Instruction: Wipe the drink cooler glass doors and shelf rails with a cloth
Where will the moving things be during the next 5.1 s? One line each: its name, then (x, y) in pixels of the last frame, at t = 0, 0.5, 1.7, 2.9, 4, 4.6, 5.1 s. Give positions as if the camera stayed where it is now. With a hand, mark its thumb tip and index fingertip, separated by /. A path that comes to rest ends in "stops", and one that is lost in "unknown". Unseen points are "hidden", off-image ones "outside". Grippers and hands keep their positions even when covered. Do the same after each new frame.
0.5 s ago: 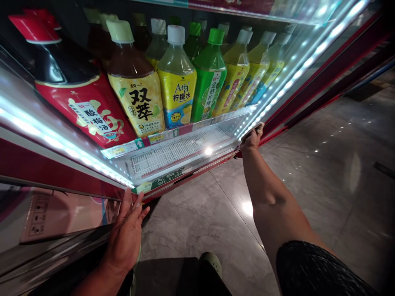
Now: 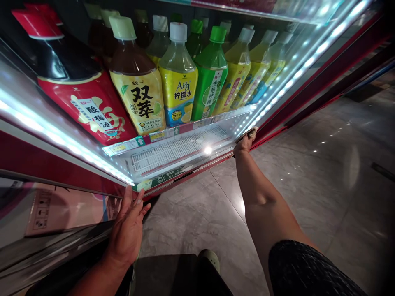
brown patterned cleaning cloth: (251, 134) (248, 134) (232, 142) (206, 152) (196, 157) (185, 160) (178, 167)
left hand: (141, 196)/(132, 183) (139, 196)/(130, 182) (137, 197)/(129, 183) (136, 197)/(128, 181) (131, 198)/(124, 182) (128, 198)/(118, 183) (124, 199)/(116, 184)
right hand: (246, 133)/(255, 127) (242, 135)/(252, 129) (227, 141)/(238, 138) (200, 150)/(215, 148) (185, 157)/(204, 154) (175, 160)/(195, 157) (167, 165)/(189, 161)

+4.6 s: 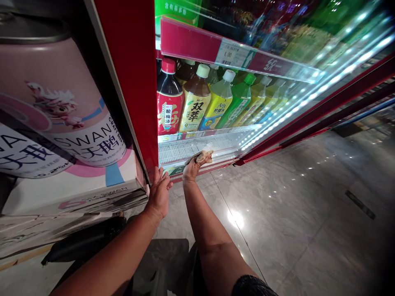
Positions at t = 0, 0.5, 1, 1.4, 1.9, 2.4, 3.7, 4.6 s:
brown patterned cleaning cloth: (203, 157) (198, 162) (182, 162) (172, 166) (173, 160) (170, 163) (200, 155) (214, 152)
right hand: (197, 156)/(211, 156) (191, 158)/(206, 158) (176, 161)/(194, 156) (167, 168)/(176, 160) (166, 167)/(166, 157) (161, 167)/(159, 158) (192, 155)/(209, 153) (209, 152)/(223, 151)

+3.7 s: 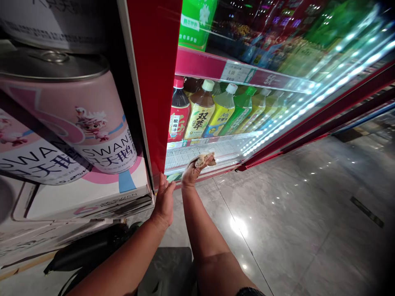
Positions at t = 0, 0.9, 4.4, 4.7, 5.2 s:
brown patterned cleaning cloth: (204, 161) (217, 158) (253, 149) (255, 149) (261, 145)
left hand: (173, 179)/(163, 171) (175, 180)/(162, 172) (184, 182)/(169, 173) (185, 182)/(170, 172) (195, 183)/(189, 168)
right hand: (197, 161)/(213, 159) (212, 158)/(226, 157) (250, 148)/(257, 147) (253, 147)/(259, 146) (258, 144)/(266, 143)

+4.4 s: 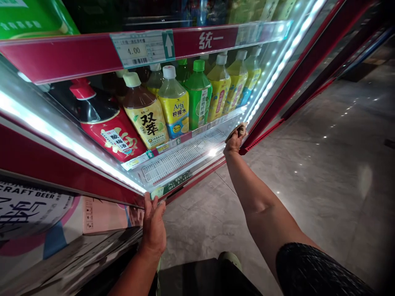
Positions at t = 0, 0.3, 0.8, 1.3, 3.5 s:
brown patterned cleaning cloth: (239, 131) (242, 130) (247, 123) (245, 126) hidden
left hand: (162, 200)/(147, 192) (162, 199)/(147, 191) (172, 197)/(162, 182) (188, 169)/(200, 157) (192, 161)/(206, 149)
right hand: (235, 131)/(244, 127) (238, 129)/(246, 125) (243, 123)/(252, 119) (242, 124)/(251, 121) unknown

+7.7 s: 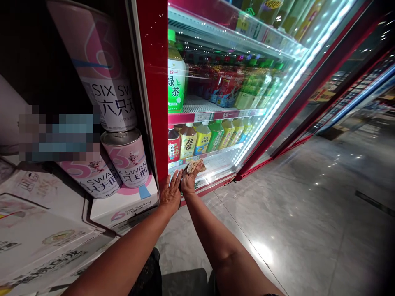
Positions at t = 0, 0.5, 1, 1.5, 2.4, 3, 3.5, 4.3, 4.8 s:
brown patterned cleaning cloth: (194, 168) (188, 168) (182, 172) (178, 168) (191, 160) (210, 156) (211, 154) (219, 154) (223, 152)
left hand: (175, 188)/(184, 175) (174, 194)/(178, 178) (177, 199)/(175, 183) (181, 197)/(174, 180) (189, 181)/(179, 165) (186, 182)/(180, 165) stops
right hand: (185, 168)/(200, 163) (178, 174)/(189, 162) (177, 180)/(174, 169) (176, 175)/(169, 168) (184, 167)/(184, 156) (200, 161)/(209, 151) (203, 156)/(216, 148) (214, 155)/(223, 151) (220, 151)/(230, 147)

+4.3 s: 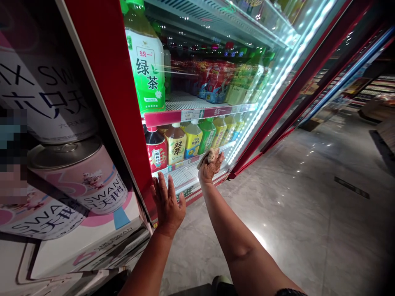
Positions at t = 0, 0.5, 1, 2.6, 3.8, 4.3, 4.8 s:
brown patterned cleaning cloth: (212, 156) (217, 153) (220, 154) (228, 152) hidden (236, 147) (238, 146)
left hand: (180, 193)/(170, 175) (180, 193)/(171, 175) (181, 192)/(172, 175) (182, 190)/(173, 174) (184, 192)/(176, 175) (197, 181)/(199, 163) (200, 175)/(210, 159)
right hand: (207, 158)/(216, 152) (213, 153)/(224, 148) (216, 153)/(225, 149) (225, 151)/(232, 147) unknown

